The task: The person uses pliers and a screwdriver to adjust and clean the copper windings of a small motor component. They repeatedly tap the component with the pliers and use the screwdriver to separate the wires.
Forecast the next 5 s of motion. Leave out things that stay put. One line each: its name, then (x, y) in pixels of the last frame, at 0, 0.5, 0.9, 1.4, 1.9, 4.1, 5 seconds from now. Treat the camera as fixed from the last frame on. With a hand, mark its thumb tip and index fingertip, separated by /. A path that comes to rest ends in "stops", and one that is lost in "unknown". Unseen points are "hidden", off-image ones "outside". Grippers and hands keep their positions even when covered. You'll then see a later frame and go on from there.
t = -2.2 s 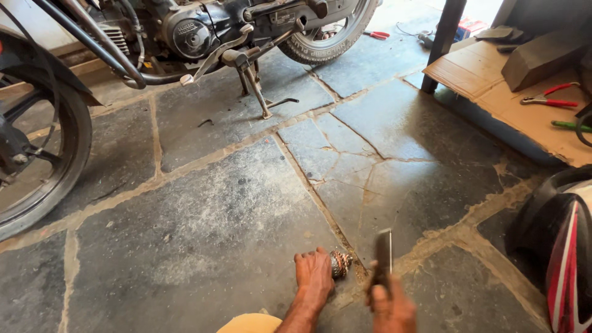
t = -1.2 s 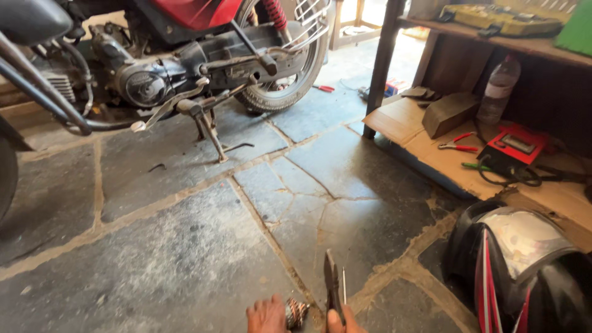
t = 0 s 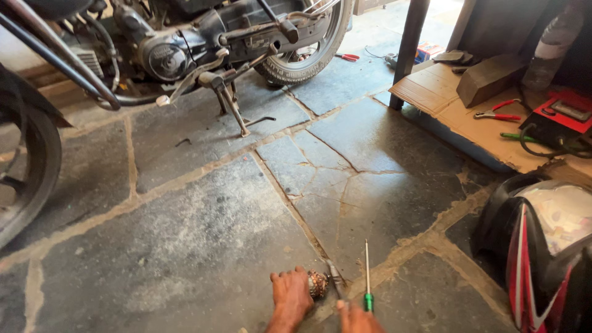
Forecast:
copper-wound motor armature: (315, 284) (310, 284) (309, 249) (291, 244) (288, 250) (300, 250) (309, 268)
pliers with one red grip: (337, 286) (335, 295) (363, 259) (343, 267) (353, 275) (387, 277) (385, 288)
green-handled screwdriver: (368, 286) (368, 286) (368, 286) (368, 286) (368, 286) (368, 286) (357, 267)
left hand: (305, 297)/(298, 279) (300, 294)/(295, 279) (319, 257)/(301, 247) (317, 242)/(291, 234) (319, 243)/(295, 236) (321, 258)/(301, 240) (309, 281)/(315, 253)
right hand: (336, 294)/(343, 298) (332, 302)/(339, 302) (351, 280)/(361, 267) (359, 287)/(359, 250) (369, 285)/(374, 255) (387, 307)/(404, 291) (361, 292)/(367, 288)

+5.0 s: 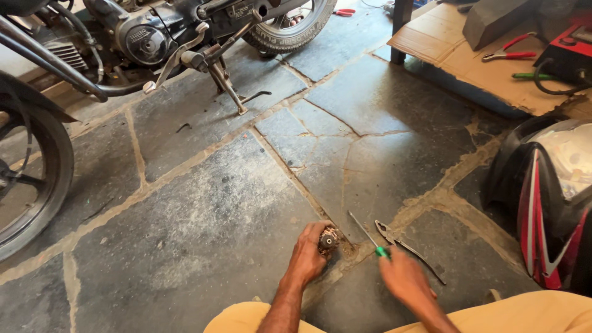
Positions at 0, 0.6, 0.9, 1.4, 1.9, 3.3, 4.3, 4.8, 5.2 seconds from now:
copper-wound motor armature: (327, 240) (316, 239) (313, 236) (320, 242) (317, 245) (315, 242) (320, 257) (309, 241) (312, 243)
green-handled screwdriver: (374, 243) (380, 243) (396, 238) (384, 256) (386, 265) (377, 258) (390, 247) (377, 260) (364, 265)
left hand: (328, 253)/(332, 225) (321, 260)/(324, 227) (323, 258)/(321, 224) (333, 265)/(328, 231) (327, 264)/(322, 234) (324, 252)/(311, 228) (328, 271)/(316, 245) (317, 259)/(312, 230) (318, 262)/(316, 232)
right hand: (381, 258)/(388, 254) (374, 307)/(369, 275) (369, 298)/(367, 271) (357, 307)/(355, 280) (342, 302)/(341, 276) (323, 292)/(322, 264) (335, 281)/(335, 252) (347, 305)/(345, 275) (353, 316)/(349, 285)

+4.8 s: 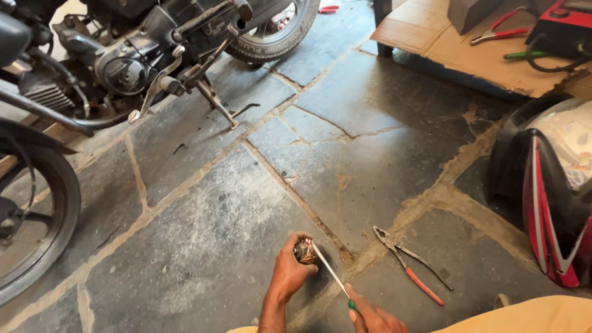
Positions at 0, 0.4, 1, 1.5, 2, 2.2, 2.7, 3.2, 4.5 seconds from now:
green-handled screwdriver: (341, 287) (343, 289) (357, 289) (354, 290) (349, 289) (346, 295) (339, 294) stops
left hand: (316, 269)/(309, 240) (318, 272)/(313, 241) (322, 268)/(320, 245) (321, 263)/(315, 238) (327, 260)/(312, 239) (328, 258)/(309, 237) (328, 257)/(308, 240) (327, 257)/(307, 238) (324, 257)/(303, 239)
right hand: (353, 314)/(348, 282) (361, 324)/(353, 292) (378, 325)/(363, 291) (368, 309)/(362, 289) (363, 323)/(357, 290) (361, 325)/(355, 296) (347, 319)/(345, 288) (338, 308)/(339, 281) (344, 320)/(340, 289)

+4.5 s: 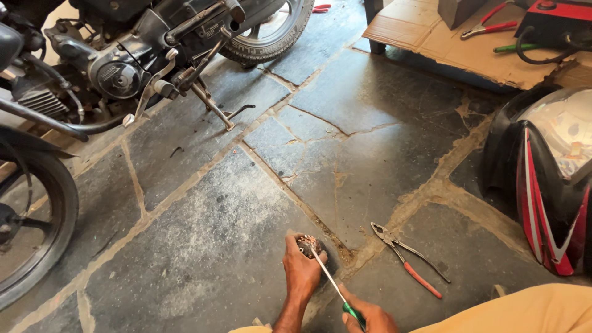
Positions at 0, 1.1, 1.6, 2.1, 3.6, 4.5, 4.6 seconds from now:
green-handled screwdriver: (337, 290) (329, 289) (333, 293) (331, 291) (334, 295) (368, 258) (377, 250)
right hand: (345, 316)/(341, 286) (330, 305)/(329, 285) (328, 305)/(330, 276) (326, 299)/(324, 276) (323, 302)/(327, 273) (373, 271)/(372, 264) (380, 259)/(386, 255)

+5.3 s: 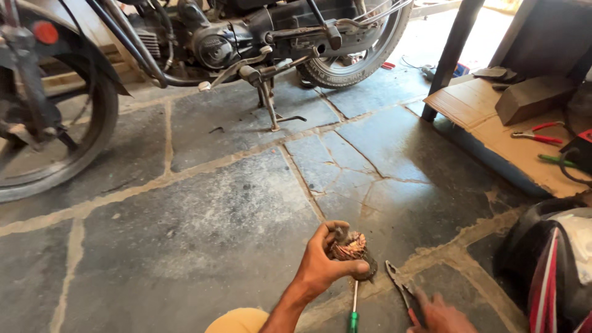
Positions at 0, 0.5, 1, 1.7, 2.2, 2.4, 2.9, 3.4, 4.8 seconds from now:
copper-wound motor armature: (351, 251) (347, 258) (341, 255) (352, 262) (357, 272) (357, 273) (358, 273) (356, 271) (349, 257)
pliers with one red grip: (404, 292) (400, 286) (420, 289) (400, 271) (404, 281) (406, 281) (405, 282) (403, 283) (391, 272)
left hand: (362, 267)/(348, 230) (373, 271)/(352, 238) (366, 269)/(346, 240) (364, 283)/(355, 246) (360, 296)/(361, 243) (361, 297)/(362, 239) (361, 297)/(354, 236) (368, 295)/(350, 240) (371, 268)/(341, 230)
right hand: (402, 317)/(412, 286) (394, 298)/(403, 294) (436, 297)/(427, 277) (427, 288)/(416, 252) (442, 298)/(416, 253) (441, 297)/(418, 254) (447, 301)/(415, 257) (438, 308)/(419, 272) (417, 308)/(414, 256)

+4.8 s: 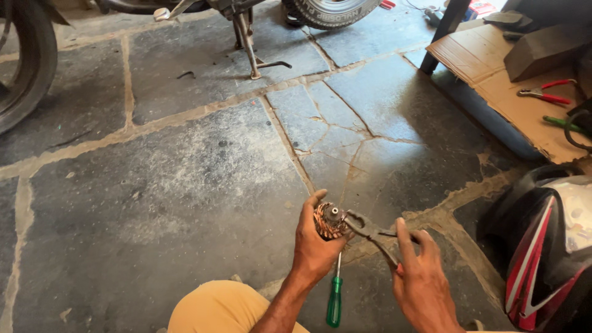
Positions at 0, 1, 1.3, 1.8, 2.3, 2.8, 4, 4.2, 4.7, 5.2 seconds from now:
copper-wound motor armature: (331, 221) (325, 227) (323, 225) (323, 220) (327, 221) (326, 220) (326, 221) (325, 229) (324, 243) (323, 248)
pliers with one red grip: (376, 238) (364, 253) (360, 261) (364, 263) (375, 242) (376, 238) (383, 243) (398, 243) stops
left hand: (354, 233)/(324, 191) (328, 229)/(326, 207) (332, 229)/(332, 204) (344, 241)/(335, 204) (351, 242)/(337, 205) (349, 237)/(334, 203) (346, 242)/(339, 208) (337, 240)/(334, 207) (321, 250)/(343, 221) (313, 251)/(348, 230)
right hand: (397, 269)/(399, 219) (384, 279)/(387, 272) (362, 292)/(382, 306) (373, 284)/(357, 299) (384, 265)/(389, 219) (391, 256)/(390, 219) (375, 258)/(365, 256) (387, 252)/(382, 251) (391, 253)/(385, 255) (392, 253)/(386, 252)

